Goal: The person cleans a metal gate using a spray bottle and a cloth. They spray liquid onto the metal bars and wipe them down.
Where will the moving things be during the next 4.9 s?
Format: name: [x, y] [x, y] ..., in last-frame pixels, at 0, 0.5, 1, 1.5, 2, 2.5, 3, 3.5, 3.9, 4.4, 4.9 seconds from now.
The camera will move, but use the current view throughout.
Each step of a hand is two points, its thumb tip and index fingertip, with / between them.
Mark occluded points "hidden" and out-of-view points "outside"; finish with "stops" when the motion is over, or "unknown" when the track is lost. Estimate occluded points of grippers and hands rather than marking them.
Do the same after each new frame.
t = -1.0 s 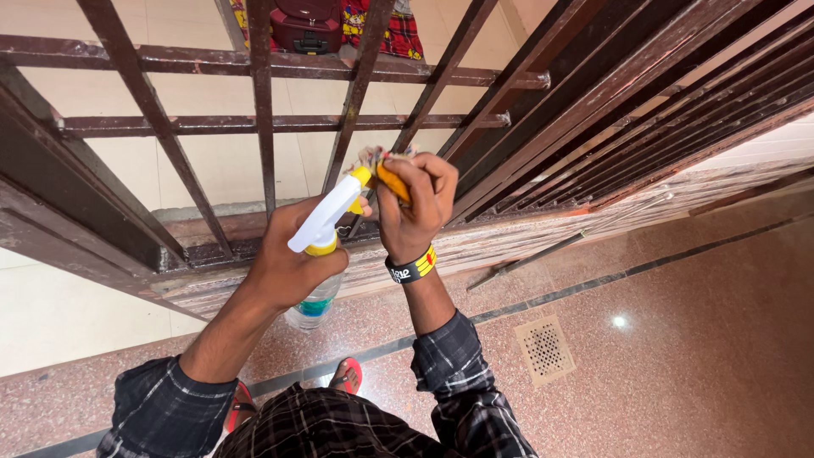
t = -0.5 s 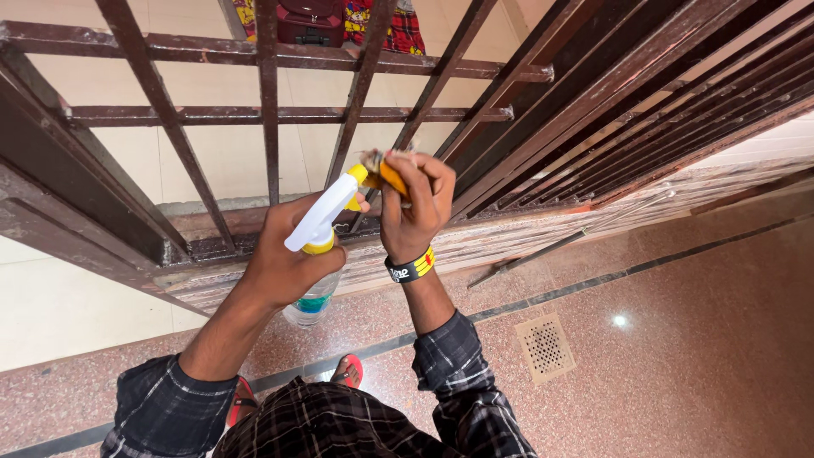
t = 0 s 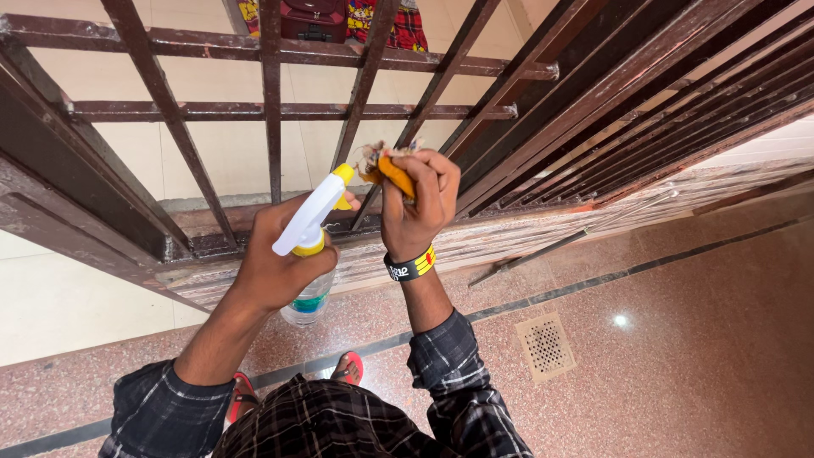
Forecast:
orange patterned cleaning cloth: [389, 169] [396, 168] [436, 134] [447, 132] [451, 133] [454, 128] [450, 130] [443, 144] stops
right hand: [393, 169]/[401, 158] [399, 170]/[407, 152] [422, 145]/[424, 127] [435, 149]/[431, 156] [423, 149]/[430, 150] [437, 157]/[437, 152] [428, 150]/[430, 156] [432, 139]/[439, 105] [435, 149]/[432, 117] [428, 141]/[444, 114] [438, 151]/[445, 115]

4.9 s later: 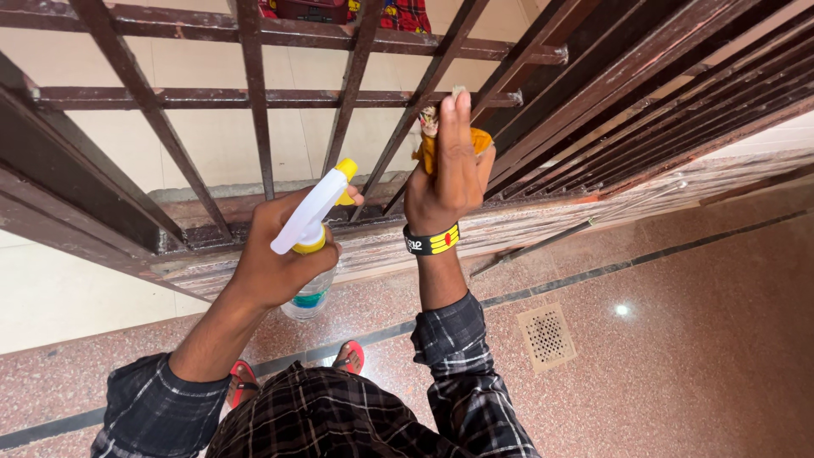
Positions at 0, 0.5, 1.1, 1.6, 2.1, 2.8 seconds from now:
orange patterned cleaning cloth: [445, 135] [429, 134] [431, 131] [429, 130] [430, 132] [398, 109]
right hand: [443, 138]/[451, 100] [441, 145]/[444, 113] [437, 136]/[447, 105] [442, 136]/[447, 101] [420, 127]/[446, 114] [376, 116]/[373, 86]

